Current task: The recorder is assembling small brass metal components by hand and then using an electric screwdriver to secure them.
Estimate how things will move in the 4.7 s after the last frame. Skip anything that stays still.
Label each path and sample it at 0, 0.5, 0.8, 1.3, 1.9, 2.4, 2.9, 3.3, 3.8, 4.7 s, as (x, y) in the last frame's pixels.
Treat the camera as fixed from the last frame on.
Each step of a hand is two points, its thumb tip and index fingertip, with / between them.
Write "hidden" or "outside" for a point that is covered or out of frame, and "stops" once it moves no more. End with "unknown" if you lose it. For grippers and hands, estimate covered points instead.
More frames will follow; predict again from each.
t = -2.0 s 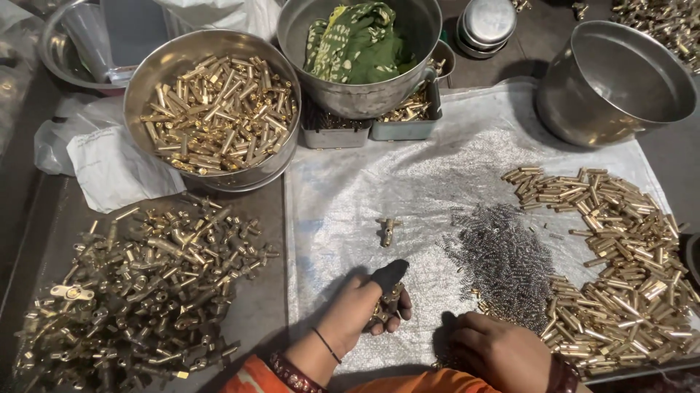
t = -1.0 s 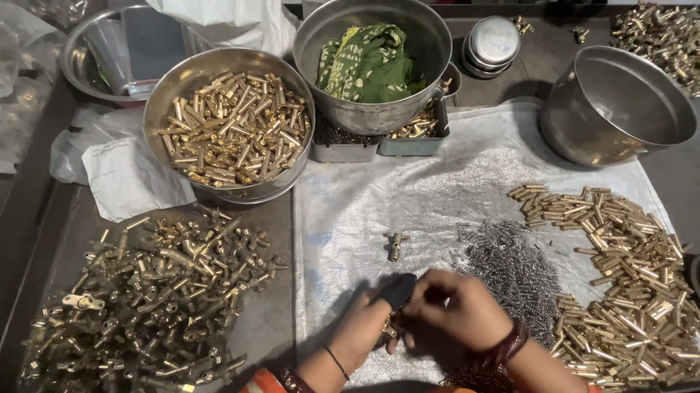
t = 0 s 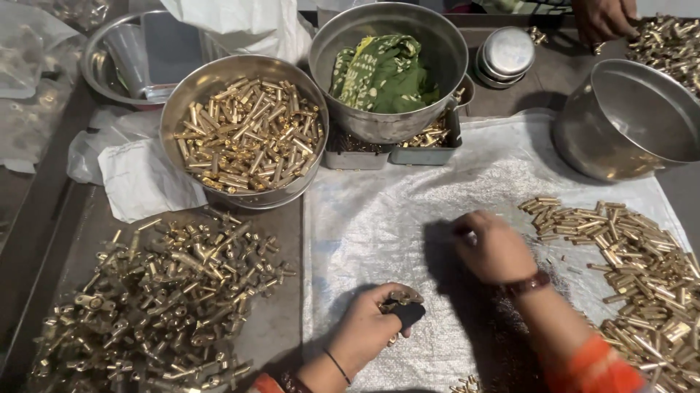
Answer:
brass cross-shaped fitting: (402, 297) (395, 309) (398, 301) (400, 302) (424, 335) (421, 328) (422, 330) hidden hidden hidden
handful of brass fittings: (394, 336) (391, 337) (389, 337) (386, 338) hidden hidden hidden (396, 357) (391, 345) (383, 341)
left hand: (410, 314)/(419, 302) (412, 321)/(418, 312) (415, 312)/(418, 308) (409, 313)/(424, 306) (432, 351)/(444, 346) (432, 346)/(435, 344) (424, 350)/(428, 349) (424, 317)/(433, 337) (410, 309)/(425, 318) (385, 311)/(398, 311)
right hand: (457, 241)/(456, 228) (416, 309)/(421, 299) (473, 250)/(471, 236) (539, 212)/(550, 206) (525, 219)/(534, 215) (446, 315)/(437, 301) (442, 329)/(432, 316) (492, 317)/(486, 301) (472, 386)/(460, 361) (412, 329)/(411, 315)

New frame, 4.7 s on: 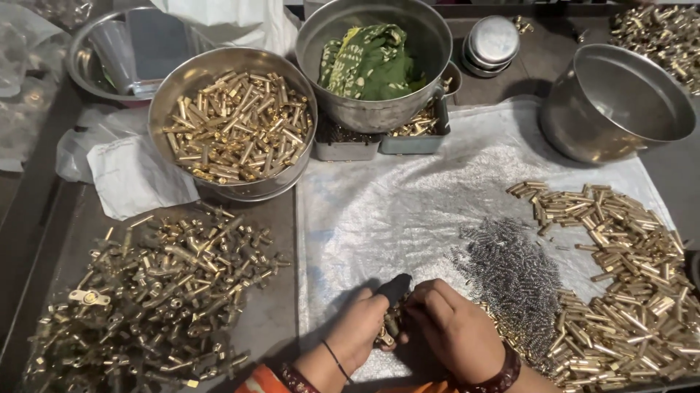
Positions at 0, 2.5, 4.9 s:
left hand: (390, 298)/(403, 298) outside (149, 297)/(147, 261)

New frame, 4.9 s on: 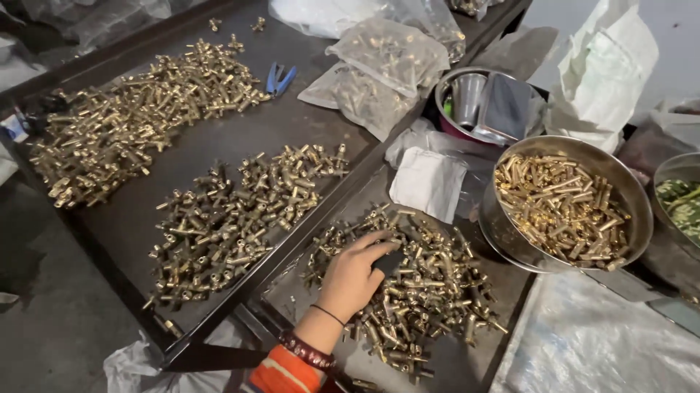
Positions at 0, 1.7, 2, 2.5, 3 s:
left hand: (377, 263)/(393, 240) (464, 343)/(475, 374) (465, 356)/(477, 377) (464, 354)/(477, 376) (462, 350)/(475, 376)

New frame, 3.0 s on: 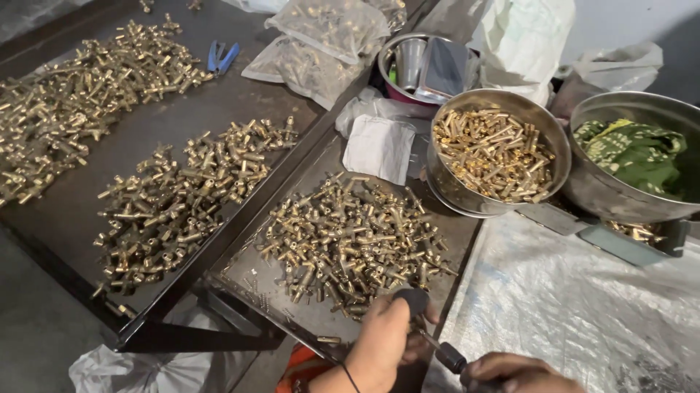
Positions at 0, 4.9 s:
left hand: (416, 300)/(428, 321) (371, 248)/(374, 245)

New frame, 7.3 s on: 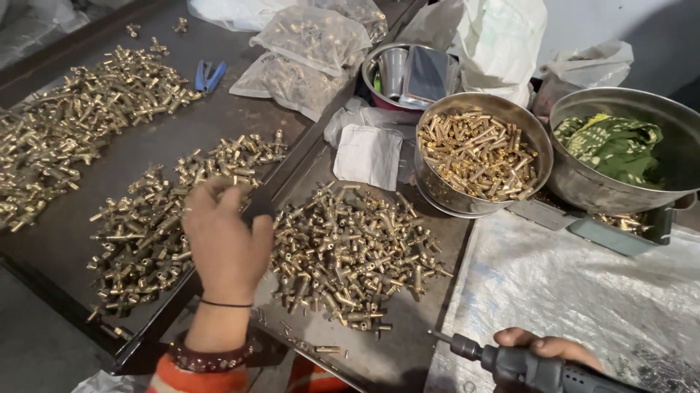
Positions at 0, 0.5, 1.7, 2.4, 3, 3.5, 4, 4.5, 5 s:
dark grey electric screwdriver: (536, 370) (511, 377) (510, 379) (487, 377) hidden hidden outside stops
brass cross-shaped fitting: hidden hidden (408, 330) hidden hidden hidden hidden (438, 329) (493, 358)
left hand: (271, 220)/(266, 199) (341, 258)/(353, 228) (403, 292)/(424, 312) (449, 310)/(462, 303) (522, 373)/(518, 355) (508, 375)/(506, 362) (466, 327)/(478, 343) (443, 301)/(461, 323) (502, 321)/(527, 337)
right hand: (560, 373)/(540, 359) (546, 376)/(511, 357) (552, 382)/(530, 365) (502, 370)/(478, 347) (576, 278)/(524, 289) (648, 228)/(584, 235) outside/(622, 383) outside outside

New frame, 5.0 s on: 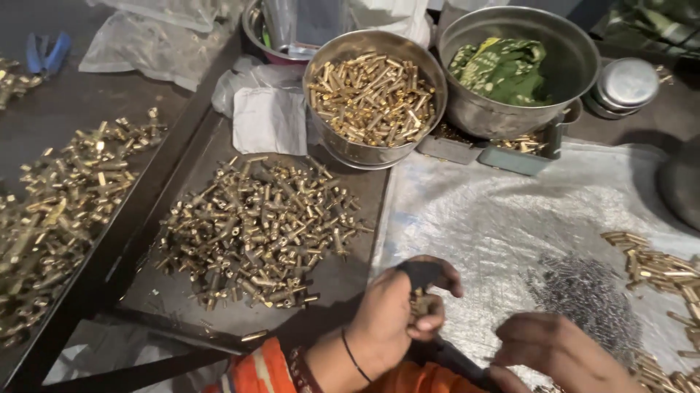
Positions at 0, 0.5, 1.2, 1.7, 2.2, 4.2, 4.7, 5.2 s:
dark grey electric screwdriver: (457, 360) (457, 360) (457, 360) (497, 332) (512, 321) hidden hidden (434, 337)
brass cross-shaped fitting: (419, 305) (440, 315) (412, 293) hidden hidden (374, 303) (377, 314) (383, 327)
left hand: (424, 267)/(447, 277) (443, 284)/(465, 288) (422, 261)/(441, 291) (457, 341)/(460, 318) (466, 338)/(470, 279) (371, 265)/(395, 284) (374, 279)/(397, 290) (383, 291)/(406, 308)
right hand: (494, 362)/(501, 348) (450, 338)/(460, 318) unknown

